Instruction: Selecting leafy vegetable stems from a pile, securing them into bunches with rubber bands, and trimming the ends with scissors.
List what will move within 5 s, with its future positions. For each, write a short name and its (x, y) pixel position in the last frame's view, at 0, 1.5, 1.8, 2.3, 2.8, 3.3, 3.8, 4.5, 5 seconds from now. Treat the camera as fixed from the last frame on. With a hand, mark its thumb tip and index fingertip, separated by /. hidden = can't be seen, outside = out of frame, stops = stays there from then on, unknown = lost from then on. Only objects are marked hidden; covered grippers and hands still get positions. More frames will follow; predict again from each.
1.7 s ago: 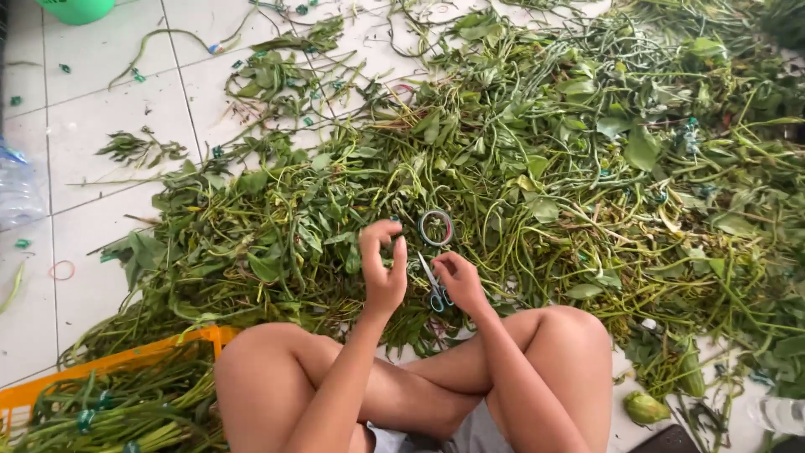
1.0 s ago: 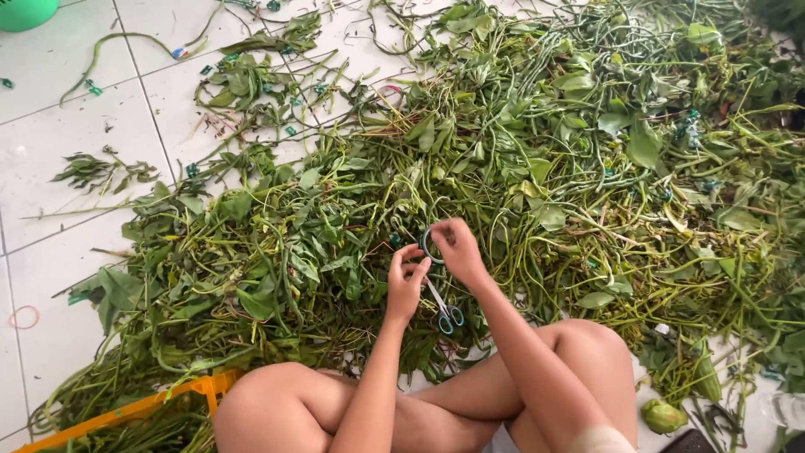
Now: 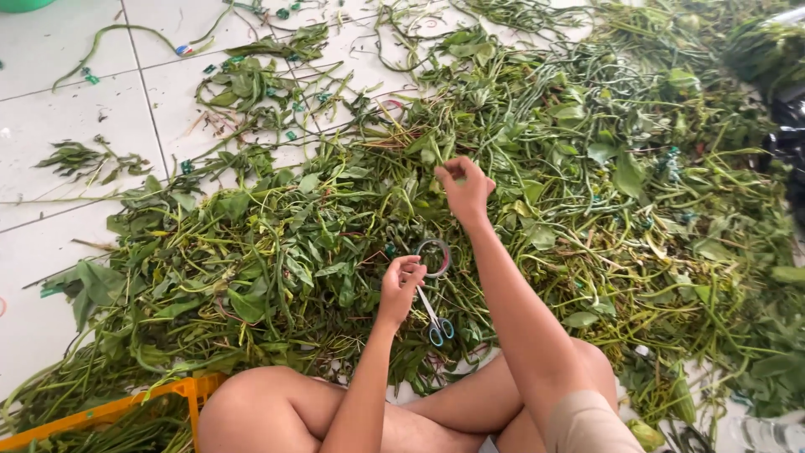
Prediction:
bunch of long green beans: (438, 157) (431, 274) (421, 307) (398, 271) (410, 279) (423, 323) (462, 271) (442, 284) (430, 299)
left hand: (425, 267)/(419, 260) (413, 268)/(421, 274) (377, 261)/(391, 257) (390, 260)/(396, 248) (392, 261)/(388, 260) (450, 290)/(449, 276) (420, 277)/(406, 258) (423, 278)/(427, 273) (428, 287)/(404, 240)
right hand: (436, 170)/(446, 169) (446, 273)/(445, 270) (484, 265)/(486, 248) (432, 285)/(432, 281) (429, 292)/(424, 286) (457, 360)/(445, 359) (511, 257)/(504, 256) (459, 278)/(451, 278) (447, 308)/(434, 316)

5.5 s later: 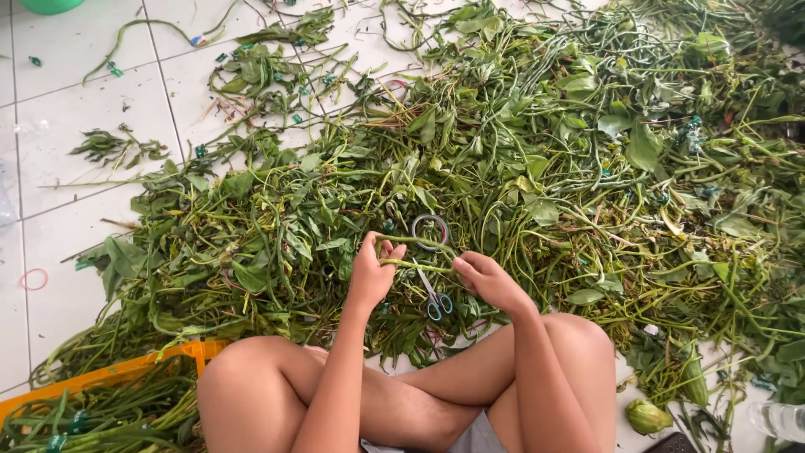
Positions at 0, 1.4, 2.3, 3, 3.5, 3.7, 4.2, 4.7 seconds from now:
left hand: (405, 246)/(394, 251) (435, 261)/(430, 274) (423, 253)/(410, 252) (418, 239)/(417, 251) (423, 245)/(423, 252) (439, 263)/(440, 263) (419, 254)/(417, 246) (432, 256)/(422, 251)
right hand: (458, 263)/(455, 275) (453, 257)/(446, 256) (478, 202)/(480, 192) (482, 170)/(485, 157) (543, 137)/(601, 92) (484, 183)/(491, 164) (448, 227)/(426, 232) (442, 251)/(430, 218)

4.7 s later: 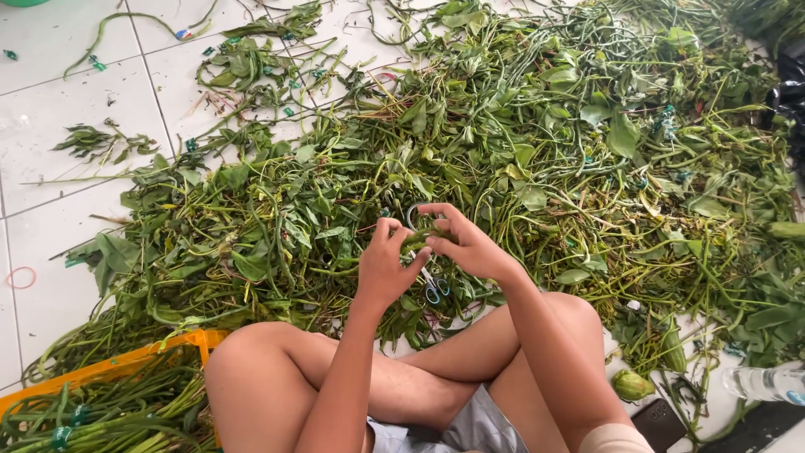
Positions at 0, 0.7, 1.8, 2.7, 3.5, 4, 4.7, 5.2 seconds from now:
bunch of long green beans: (419, 238) (418, 233) (406, 229) (408, 251) (404, 248) (390, 252) (394, 241) (401, 242)
left hand: (422, 247)/(412, 243) (421, 239)/(425, 244) (420, 231)/(409, 236) (408, 258)/(414, 255) (402, 250)/(399, 241) (374, 242)/(383, 253) (393, 249)/(389, 257) (401, 242)/(408, 240)
right hand: (432, 241)/(419, 209) (480, 174)/(494, 164) (475, 155)/(476, 139) (429, 224)/(412, 228) (421, 228)/(406, 222) (411, 279)/(402, 260) (428, 244)/(421, 241) (400, 285)/(403, 254)

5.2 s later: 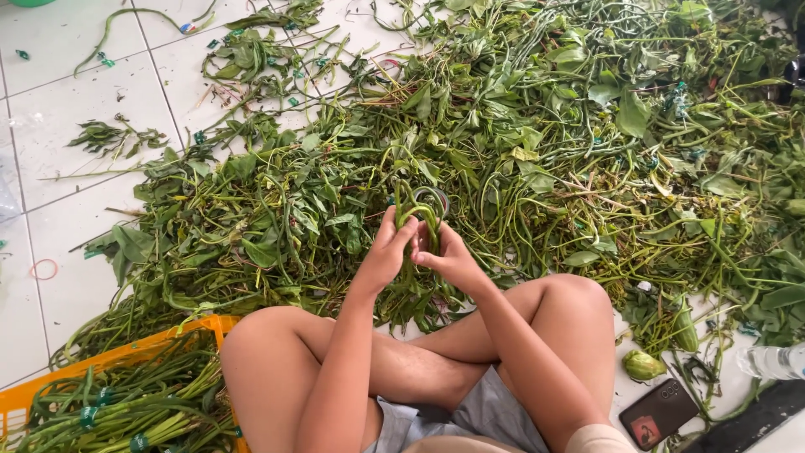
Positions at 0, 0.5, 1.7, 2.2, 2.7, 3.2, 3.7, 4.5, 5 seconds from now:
green tape roll: (430, 203) (430, 203) (431, 204) (424, 223) (413, 208) (421, 220) (417, 226) (419, 230) (424, 242)
bunch of long green beans: (414, 220) (411, 228) (379, 209) (397, 204) (384, 212) (387, 219) (390, 224) (397, 226) (395, 218)
left hand: (414, 219)/(420, 217) (425, 227)/(409, 218) (405, 217)/(401, 238) (415, 220)/(417, 240) (412, 224)/(410, 235) (423, 243)/(413, 238) (422, 244)/(413, 239) (423, 247)/(416, 244) (411, 232)/(405, 237)
right hand: (413, 262)/(416, 233) (407, 267)/(408, 245) (418, 230)/(422, 224) (426, 241)/(427, 216) (425, 241)/(421, 227) (423, 242)/(421, 234) (422, 240)/(429, 222) (430, 233)/(426, 230) (428, 247)/(428, 236)

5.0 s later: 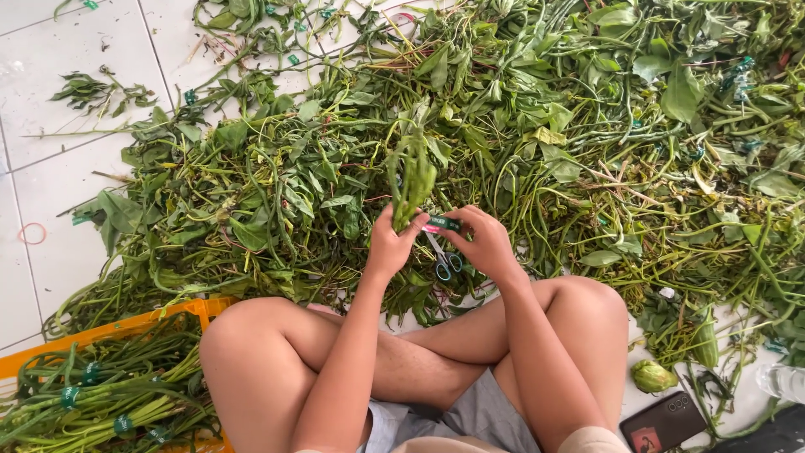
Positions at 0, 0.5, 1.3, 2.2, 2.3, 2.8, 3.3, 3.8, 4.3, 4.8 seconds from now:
green tape roll: (440, 224) (425, 221) (427, 216) (426, 213) (426, 212) (424, 211) stops
bunch of long green beans: (410, 195) (397, 198) (403, 201) (401, 199) (401, 199) (399, 199) (398, 201) (396, 208) stops
left hand: (427, 213)/(419, 216) (427, 208)/(416, 229) (437, 221)/(428, 229) (439, 221)/(429, 221) (439, 221)/(430, 219) (434, 217)/(427, 221) (432, 217)/(424, 225) (430, 221)/(417, 227) (434, 225)/(421, 231) (434, 224)/(421, 232)
right hand: (444, 231)/(445, 218) (426, 230)/(424, 243) (429, 233)/(421, 242) (432, 237)/(424, 244) (432, 237)/(424, 243) (429, 232)/(422, 244) (430, 238)/(425, 240) (436, 231)/(440, 229) stops

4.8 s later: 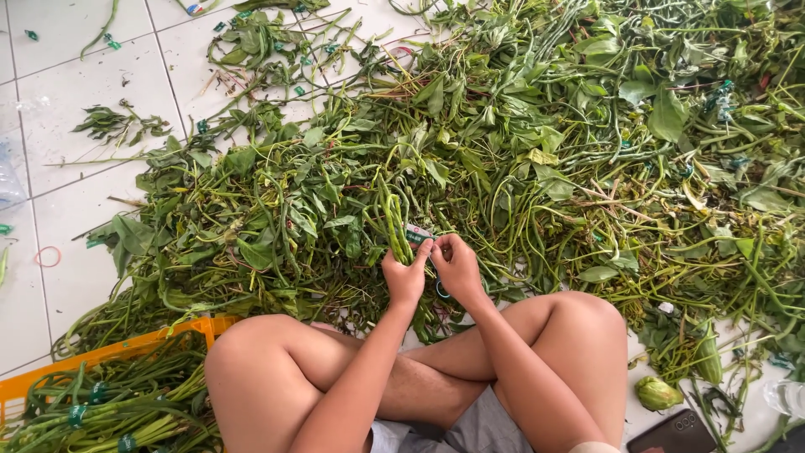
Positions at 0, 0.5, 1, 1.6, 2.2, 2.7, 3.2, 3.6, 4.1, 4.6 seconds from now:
bunch of long green beans: (396, 232) (396, 230) (396, 231) (396, 232) (395, 233) (394, 232) (393, 231) (393, 231) (385, 236) (391, 255)
left hand: (432, 243)/(420, 250) (432, 243)/(420, 250) (431, 244)/(420, 250) (430, 242)/(418, 249) (430, 240)/(419, 248) (429, 240)/(418, 249) (429, 240)/(419, 249) (426, 237)/(416, 246) (407, 230)/(405, 243) (383, 223)/(397, 235)
right hand: (435, 253)/(436, 251) (433, 252)/(436, 251) (434, 253)/(437, 252) (440, 244)/(435, 250) (434, 244)/(434, 250) (431, 245)/(434, 249) (430, 244)/(433, 248) (432, 243)/(434, 249) (440, 242)/(439, 248) (480, 229)/(477, 237)

